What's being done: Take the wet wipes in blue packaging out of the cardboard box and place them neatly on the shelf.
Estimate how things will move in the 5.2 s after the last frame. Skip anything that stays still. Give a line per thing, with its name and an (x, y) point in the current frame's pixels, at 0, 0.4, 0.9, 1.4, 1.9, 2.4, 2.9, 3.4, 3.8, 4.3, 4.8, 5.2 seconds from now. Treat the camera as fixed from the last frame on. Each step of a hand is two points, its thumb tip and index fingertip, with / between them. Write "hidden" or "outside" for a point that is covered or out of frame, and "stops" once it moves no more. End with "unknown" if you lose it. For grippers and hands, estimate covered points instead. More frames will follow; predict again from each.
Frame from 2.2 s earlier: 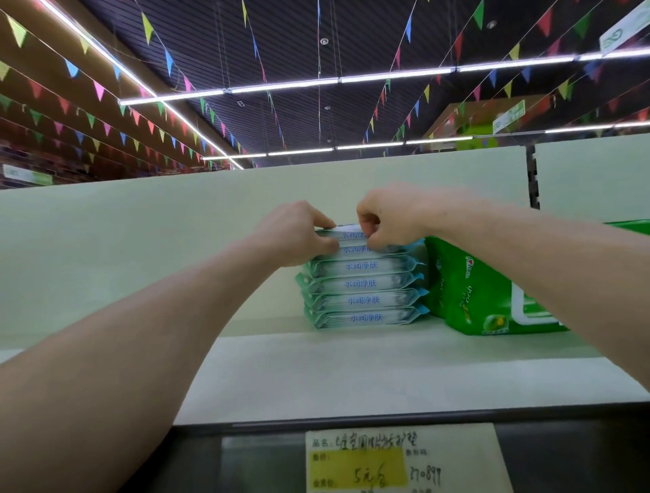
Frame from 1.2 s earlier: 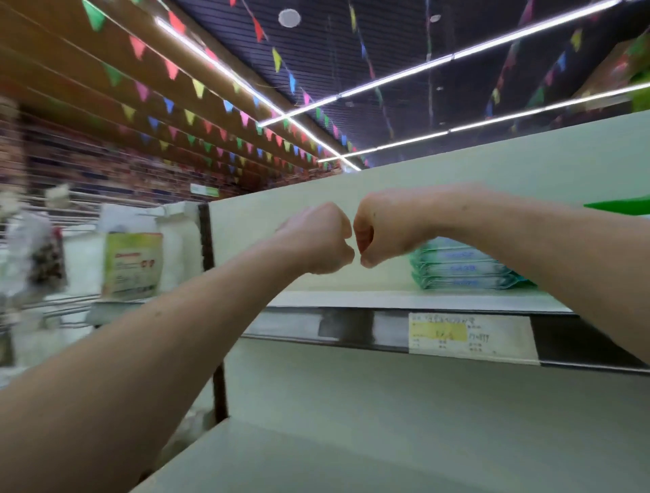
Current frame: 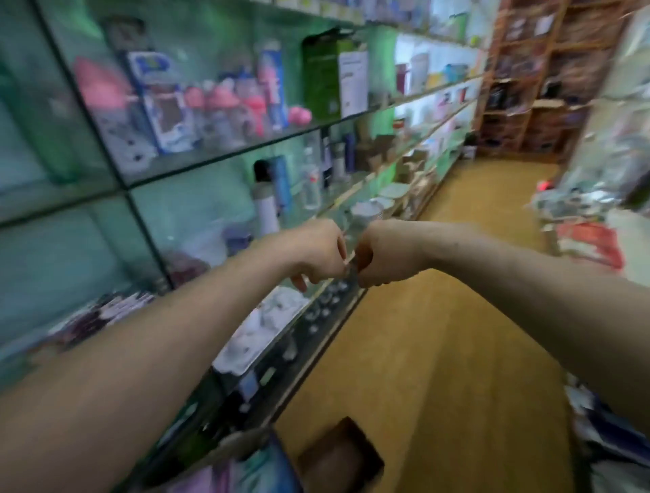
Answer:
blue and green wet wipes pack: hidden outside outside (261, 491) (261, 488) (255, 481) (279, 400) (430, 265) outside hidden hidden hidden
blue and green wet wipes pack: hidden outside outside outside outside outside (263, 412) (397, 268) outside hidden hidden hidden
left hand: (340, 268)/(340, 265) (188, 424)/(192, 419) outside (254, 482)/outside outside (250, 490)/outside (269, 391)/(269, 398) (426, 226)/(425, 265) outside unknown
right hand: (359, 279)/(370, 282) (217, 414)/(231, 411) outside/(254, 487) outside outside/(273, 484) outside/(270, 486) (274, 396)/(289, 396) (426, 259)/(438, 261) outside unknown

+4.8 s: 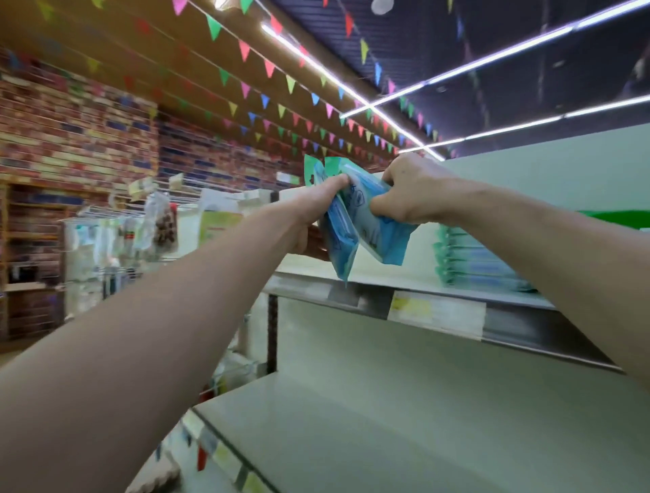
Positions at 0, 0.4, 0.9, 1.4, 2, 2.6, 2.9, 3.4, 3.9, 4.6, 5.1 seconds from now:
blue and green wet wipes pack: (372, 211) (413, 198) (467, 193) (493, 190) (489, 203) stops
blue and green wet wipes pack: (334, 222) (355, 202) (398, 206) (431, 196) (428, 199) (425, 178) (437, 168) (467, 169) (462, 185) stops
left hand: (352, 179)/(348, 216) (381, 176)/(379, 197) (434, 194)/(425, 202) (465, 188)/(450, 196) (469, 196)/(452, 203) (464, 166)/(442, 172) (472, 149)/(458, 161) (447, 171)/(441, 174) (434, 191)/(438, 192) (474, 182)/(465, 192) (479, 180)/(476, 178)
right hand: (371, 200)/(377, 202) (419, 186)/(421, 188) (470, 175)/(482, 174) (503, 179)/(511, 172) (488, 183)/(508, 186) (478, 205)/(470, 197) (433, 192)/(445, 191) (517, 161)/(525, 160) (496, 186)/(513, 180) (515, 201)/(510, 183) (498, 184)/(509, 182)

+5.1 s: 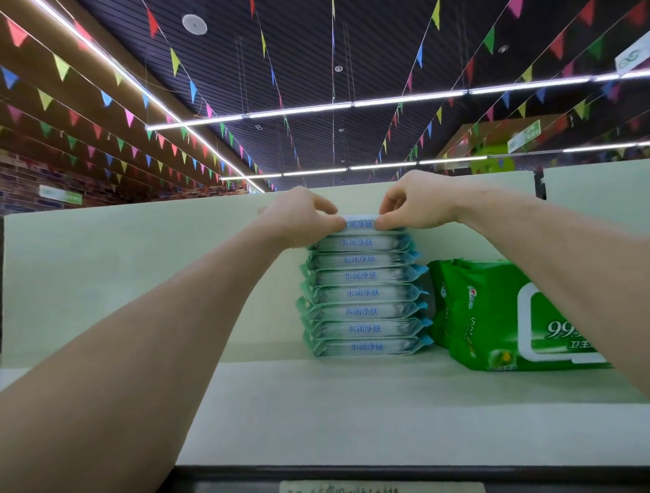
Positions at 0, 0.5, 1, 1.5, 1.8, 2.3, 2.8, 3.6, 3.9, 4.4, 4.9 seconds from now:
left hand: (349, 217)/(340, 213) (350, 227)/(348, 230) (345, 226)/(336, 201) (256, 267)/(258, 230) (133, 279)/(144, 232) unknown
right hand: (370, 222)/(377, 220) (373, 242)/(368, 220) (368, 224)/(358, 209) (280, 279)/(274, 266) (150, 291)/(157, 271) unknown

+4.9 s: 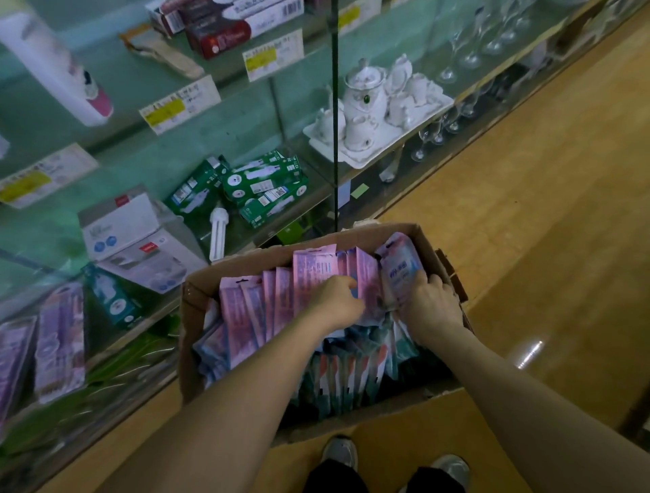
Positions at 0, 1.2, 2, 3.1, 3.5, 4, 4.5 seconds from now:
pink and blue wet wipes pack: (402, 267) (360, 280) (560, 146) hidden hidden hidden hidden
pink and blue wet wipes pack: hidden (409, 273) (630, 165) hidden hidden hidden hidden
left hand: (357, 301)/(361, 288) (377, 264)/(354, 264) (639, 111)/(545, 135) unknown
right hand: (405, 301)/(422, 269) (415, 301)/(426, 284) outside unknown

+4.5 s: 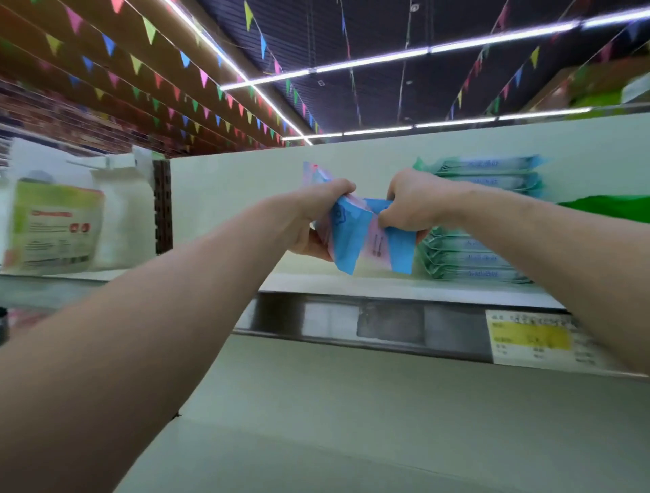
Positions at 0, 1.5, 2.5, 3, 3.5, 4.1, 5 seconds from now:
pink and blue wet wipes pack: (339, 221) (328, 227) (346, 247) (353, 247) (357, 247) (348, 248) (353, 250)
pink and blue wet wipes pack: (387, 236) (351, 267) stops
left hand: (361, 189)/(345, 217) (334, 202)/(322, 239) (342, 266)/(344, 246) (335, 265)/(347, 250) (342, 264)/(351, 245) (334, 263)/(345, 254) (340, 267)/(342, 253)
right hand: (387, 212)/(391, 218) (351, 230)/(349, 232) (380, 271)/(376, 248) (395, 245)/(386, 246) (399, 253)/(385, 244) (396, 247)/(382, 245) (389, 249)/(375, 246)

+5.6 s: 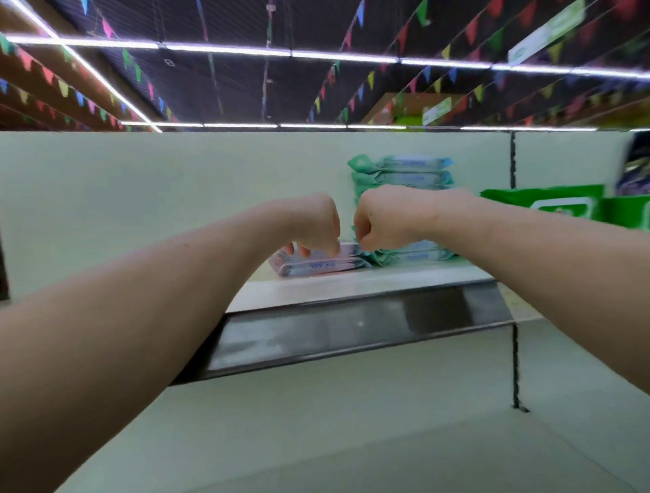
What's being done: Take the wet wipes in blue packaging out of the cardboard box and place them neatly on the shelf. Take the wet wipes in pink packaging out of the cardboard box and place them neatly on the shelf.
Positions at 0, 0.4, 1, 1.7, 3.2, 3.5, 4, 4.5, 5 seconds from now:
left hand: (336, 246)/(335, 233) (409, 241)/(409, 232) outside unknown
right hand: (365, 238)/(363, 245) (434, 243)/(439, 254) outside unknown

